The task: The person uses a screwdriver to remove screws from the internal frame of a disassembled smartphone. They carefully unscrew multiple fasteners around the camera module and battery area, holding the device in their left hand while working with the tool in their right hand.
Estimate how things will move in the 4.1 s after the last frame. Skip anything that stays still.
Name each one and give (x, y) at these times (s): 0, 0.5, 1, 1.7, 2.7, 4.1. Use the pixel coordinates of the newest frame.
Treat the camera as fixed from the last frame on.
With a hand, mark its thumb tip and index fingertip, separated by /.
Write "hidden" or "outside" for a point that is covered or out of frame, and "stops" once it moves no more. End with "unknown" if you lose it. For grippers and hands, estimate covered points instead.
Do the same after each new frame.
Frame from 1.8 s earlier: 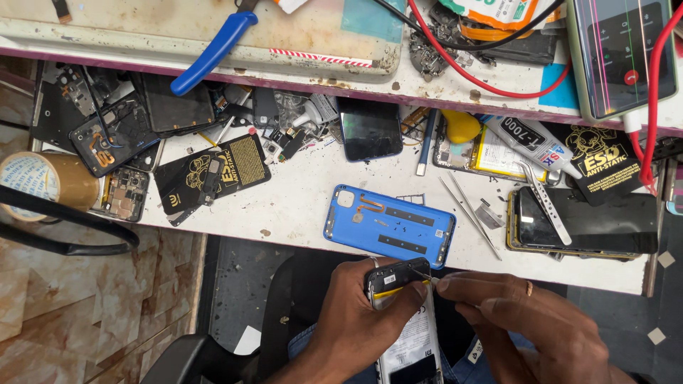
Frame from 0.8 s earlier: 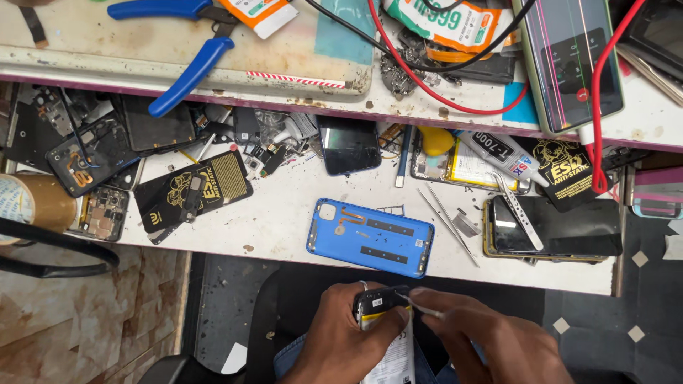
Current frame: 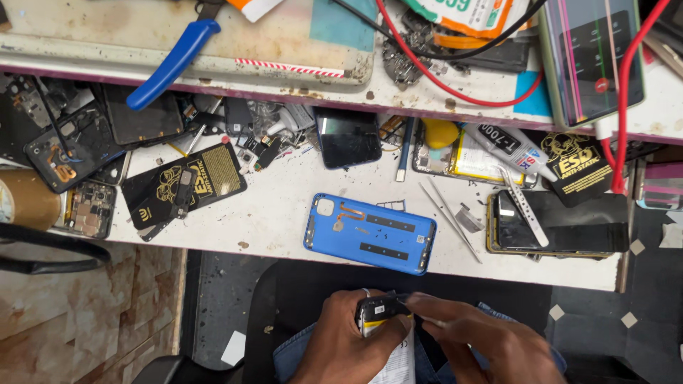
silver precision screwdriver with red cap: (440, 322) (446, 316) (481, 233) (485, 240) (467, 266) (460, 263)
left hand: (404, 323)/(406, 320) (407, 320)/(409, 315) (405, 317)/(403, 320) (400, 301)/(401, 300) (405, 299)/(410, 288) (407, 305)/(412, 282)
right hand: (431, 335)/(448, 331) (442, 322)/(475, 309) (477, 239)/(496, 221) (477, 240)/(498, 218) (466, 270)/(483, 242) (471, 259)/(477, 228)

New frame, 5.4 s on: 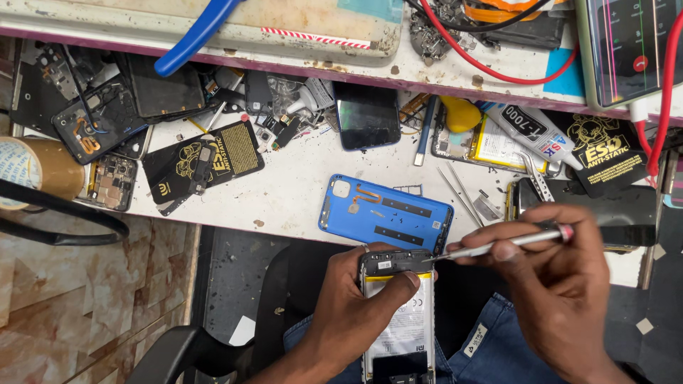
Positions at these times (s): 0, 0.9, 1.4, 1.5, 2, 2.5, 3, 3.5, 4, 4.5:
opened smartphone with exposed battery: (398, 324) (399, 321) (402, 313) (404, 313) (399, 314) (393, 316) (395, 316) (403, 308) (411, 311) (410, 310)
silver precision screwdriver with red cap: (502, 244) (470, 298) (454, 282) (463, 284) (467, 274) (487, 247) (451, 229) (466, 226) (459, 233) (461, 232)
left hand: (416, 278)/(423, 272) (410, 280)/(423, 270) (406, 269)/(411, 275) (404, 272)/(411, 271) (405, 276)/(410, 286) (398, 273)/(399, 288) (401, 277)/(401, 291) (408, 264)/(412, 261) (418, 269)/(421, 265) (416, 267)/(419, 261)
right hand: (507, 245)/(527, 213) (479, 307)/(520, 296) (437, 311)/(474, 294) (437, 293)/(453, 280) (447, 302)/(488, 273) (473, 245)/(498, 238) (446, 239)/(449, 230) (481, 224)/(484, 215) (476, 227)/(476, 219) (475, 229)/(477, 219)

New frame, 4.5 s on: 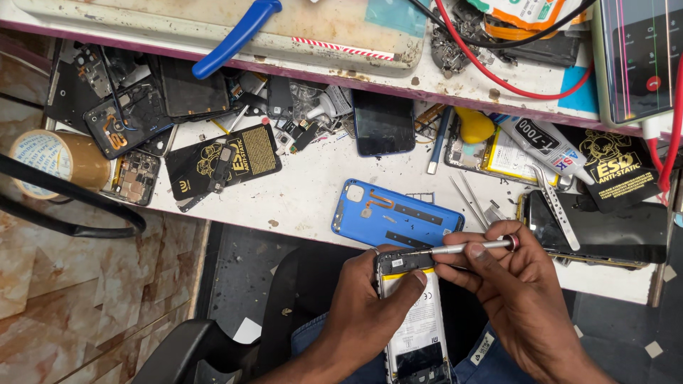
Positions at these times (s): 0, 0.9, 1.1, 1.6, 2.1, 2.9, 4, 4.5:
opened smartphone with exposed battery: (413, 320) (412, 319) (412, 319) (414, 326) (414, 336) (403, 329) (400, 320) (401, 319)
silver precision screwdriver with red cap: (465, 247) (483, 265) (471, 286) (474, 290) (477, 287) (520, 252) (488, 228) (482, 225)
left hand: (422, 278)/(424, 273) (421, 274)/(424, 264) (426, 284)/(427, 269) (422, 295)/(424, 282) (424, 308)/(424, 298) (419, 295)/(424, 285) (409, 273)/(416, 270) (412, 276)/(417, 275)
right hand: (479, 246)/(482, 236) (485, 270)/(511, 263) (451, 305)/(508, 285) (463, 306)/(492, 288) (454, 291)/(502, 275) (502, 253)/(540, 244) (493, 225)/(507, 217) (485, 226)/(500, 214)

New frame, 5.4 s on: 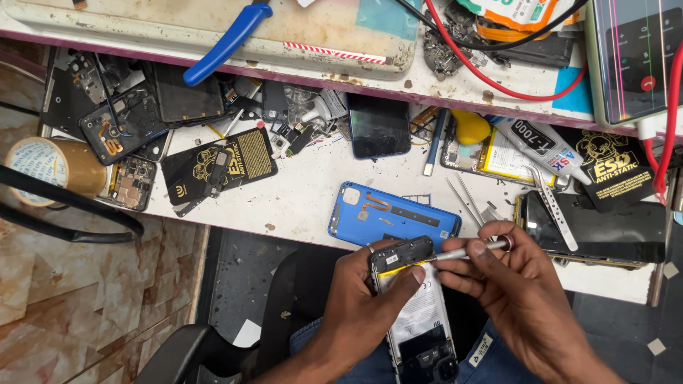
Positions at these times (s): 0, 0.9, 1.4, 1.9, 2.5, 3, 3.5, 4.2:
opened smartphone with exposed battery: (416, 311) (417, 319) (417, 320) (416, 319) (412, 322) (406, 321) (410, 324) (406, 328)
silver precision screwdriver with red cap: (464, 252) (464, 255) (461, 254) (475, 276) (464, 302) (453, 282) (460, 288) (456, 238)
left hand: (421, 274)/(423, 258) (429, 282)/(431, 267) (429, 282)/(430, 268) (423, 280)/(426, 272) (421, 282)/(419, 275) (417, 285)/(413, 283) (419, 291)/(407, 291) (416, 291)/(414, 296)
right hand: (479, 244)/(474, 236) (476, 250)/(476, 234) (473, 249)/(475, 235) (480, 279)/(507, 268) (437, 317)/(463, 305) (443, 303)/(462, 283) (444, 288)/(478, 279) (453, 245)/(466, 235)

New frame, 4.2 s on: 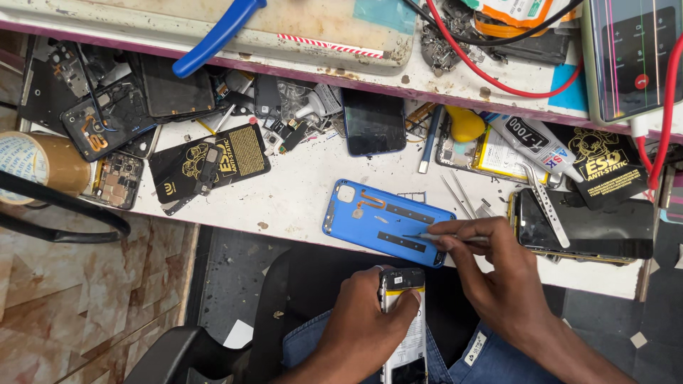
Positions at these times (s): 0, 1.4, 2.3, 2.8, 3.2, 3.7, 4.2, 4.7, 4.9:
opened smartphone with exposed battery: (404, 331) (415, 317) (420, 322) (419, 320) (415, 327) (415, 329) (409, 331) (414, 337) (408, 311)
silver precision screwdriver with red cap: (454, 239) (465, 251) (470, 264) (454, 293) (454, 303) (455, 309) (451, 305) (468, 309) (598, 248)
left hand: (414, 293)/(412, 298) (417, 276)/(421, 269) (422, 278)/(426, 276) (415, 281)/(431, 273) (416, 291)/(421, 283) (421, 293)/(423, 295) (417, 312)/(414, 307) (426, 310)/(424, 308) (413, 266)/(412, 256)
right hand: (450, 245)/(464, 235) (476, 247)/(478, 231) (471, 266)/(493, 246) (467, 304)/(502, 290) (433, 338)/(485, 303) (430, 310)/(447, 287) (413, 331)/(468, 295) (444, 306)/(464, 298) (544, 216)/(552, 215)

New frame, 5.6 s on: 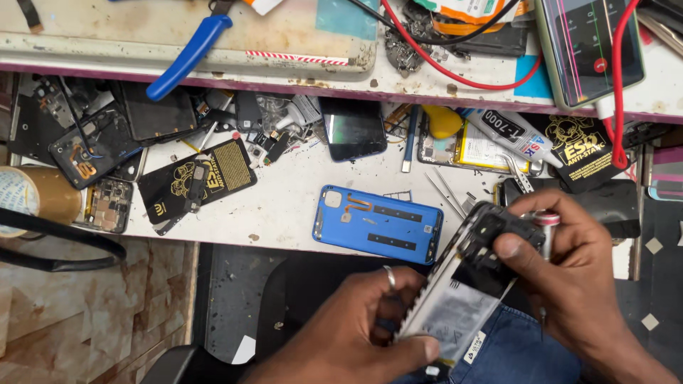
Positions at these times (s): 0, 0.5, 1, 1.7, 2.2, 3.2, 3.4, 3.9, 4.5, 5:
opened smartphone with exposed battery: (467, 290) (451, 308) (455, 308) (397, 280) (297, 220) (319, 215) (317, 225) (322, 230) (324, 230) (329, 230)
silver precision screwdriver with red cap: (545, 261) (519, 278) (519, 279) (520, 255) (468, 239) (489, 225) (484, 224) (483, 243) (474, 246) (442, 280)
left hand: (433, 346)/(437, 306) (438, 320)/(448, 306) (441, 323)/(450, 310) (386, 250)/(397, 250) (297, 216)/(287, 199) (285, 214)/(294, 200) (289, 212)/(302, 204) (295, 212)/(308, 206) (302, 214)/(317, 213) (309, 213)/(325, 211)
right hand: (506, 242)/(512, 224) (486, 255)/(480, 238) (484, 254)/(478, 238) (521, 203)/(511, 193) (472, 234)/(480, 225) (501, 213)/(501, 209) (500, 222)/(501, 207) (487, 243)/(498, 226) (478, 249)/(491, 231) (417, 286)/(439, 268)

